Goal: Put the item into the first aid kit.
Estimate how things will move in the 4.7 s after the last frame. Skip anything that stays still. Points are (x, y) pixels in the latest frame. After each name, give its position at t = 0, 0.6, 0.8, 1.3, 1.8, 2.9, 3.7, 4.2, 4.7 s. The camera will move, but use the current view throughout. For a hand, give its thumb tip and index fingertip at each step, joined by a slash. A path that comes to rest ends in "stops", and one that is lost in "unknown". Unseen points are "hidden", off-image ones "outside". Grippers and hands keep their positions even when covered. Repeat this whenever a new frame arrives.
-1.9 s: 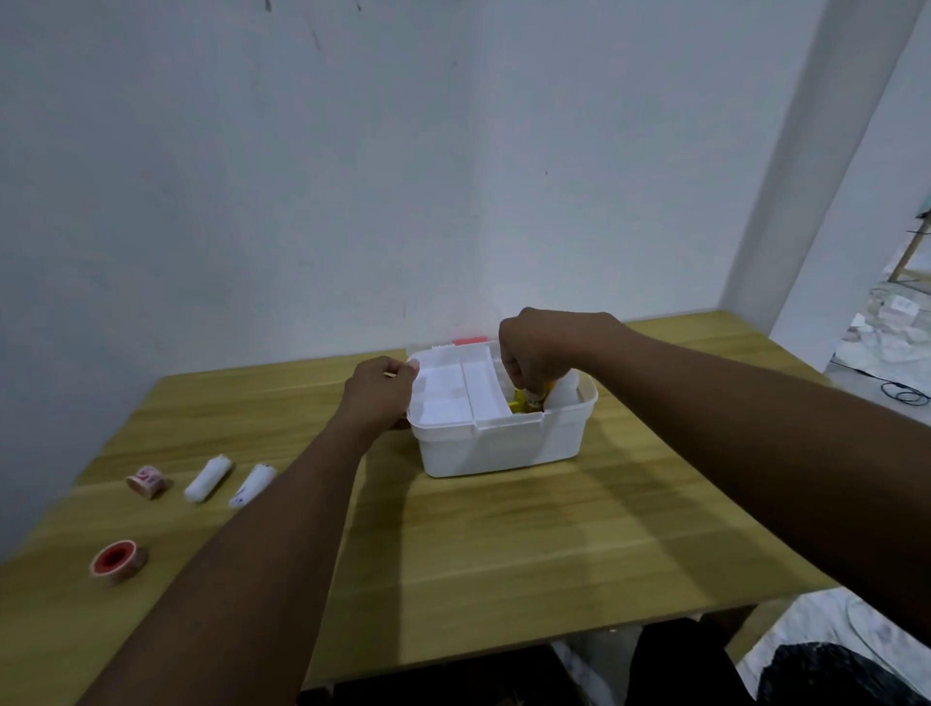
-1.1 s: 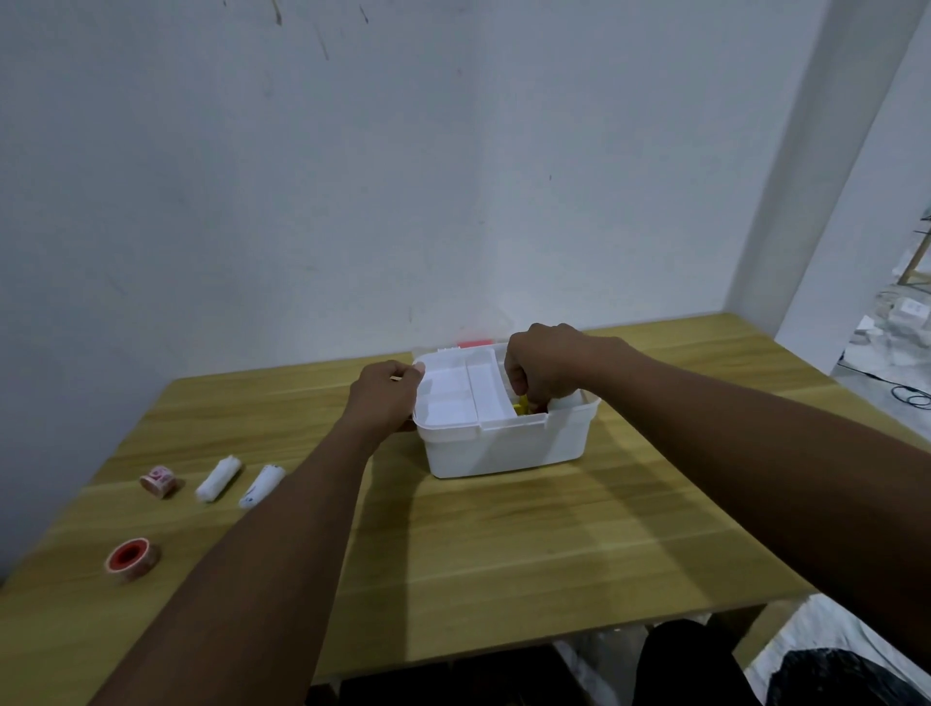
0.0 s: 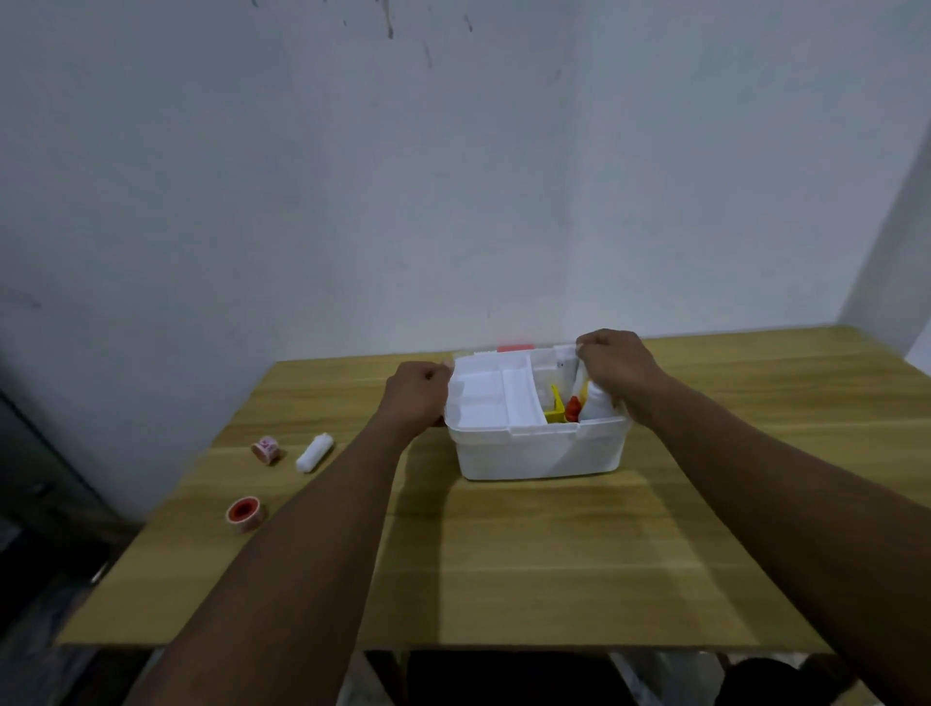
pair of white gauze rolls: (316, 453) (354, 454) (357, 446) (424, 349) (460, 373) (410, 381) stops
tape roll with red core: (244, 512) (244, 512) (244, 512) (244, 512) (244, 512) hidden (267, 482) (289, 432) (381, 404)
left hand: (445, 363)/(453, 390) (372, 463)/(368, 445) (360, 453)/(371, 435) (439, 359)/(438, 331) (479, 382)/(463, 358) (296, 465)/(289, 447) (296, 475)/(292, 465) (326, 420)/(321, 404) (414, 404)/(416, 389)
right hand: (587, 350)/(570, 348) (562, 346)/(553, 346) (560, 346)/(553, 344) (559, 348)/(553, 346) (559, 348)/(556, 341) (501, 356)/(498, 356) (503, 355)/(496, 357) (505, 352)/(500, 355) (505, 352)/(504, 348)

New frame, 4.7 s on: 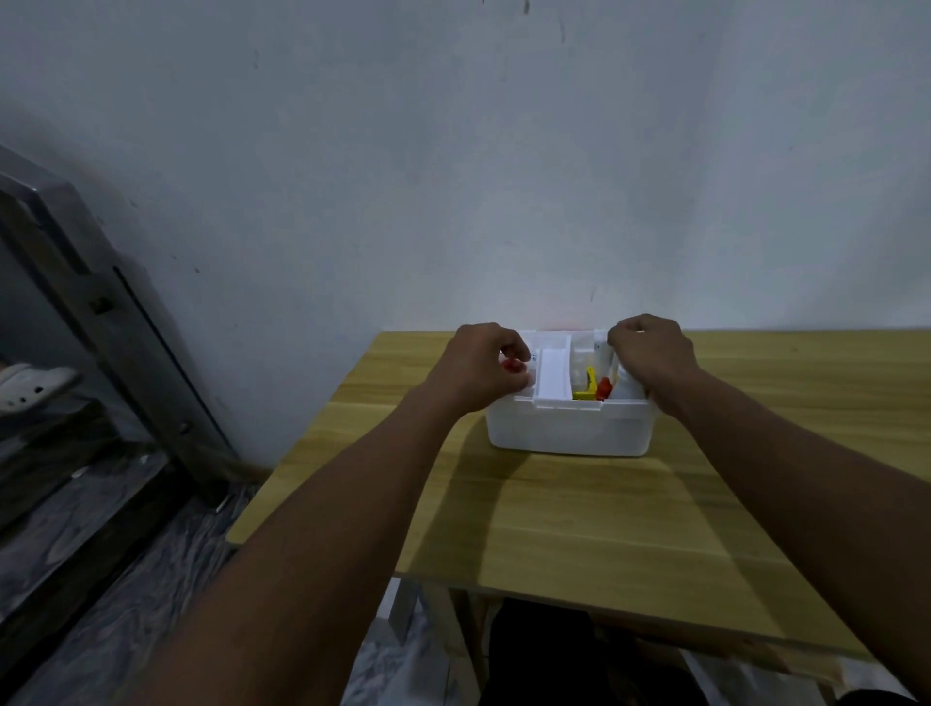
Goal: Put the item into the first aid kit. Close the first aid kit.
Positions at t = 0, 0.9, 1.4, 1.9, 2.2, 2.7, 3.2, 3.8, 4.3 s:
tape roll with red core: (511, 362) (496, 368) (486, 373) (484, 369) (486, 375) (502, 361) (522, 344) stops
clear kit lid with red handle: hidden hidden hidden hidden hidden hidden (564, 325) (606, 313) (628, 284)
left hand: (522, 374)/(524, 360) (524, 337)/(515, 357) (512, 363)/(500, 355) (503, 359)/(503, 342) (505, 372)/(502, 364) (499, 361)/(500, 367) (492, 309)/(494, 343) (537, 316)/(534, 338) (547, 296)/(567, 321)
right hand: (617, 329)/(614, 326) (616, 329)/(612, 328) (617, 331)/(612, 332) (617, 328)/(613, 328) (618, 330)/(614, 331) (618, 331)/(610, 336) (628, 316)/(635, 333) (686, 337)/(691, 340) (736, 316)/(722, 312)

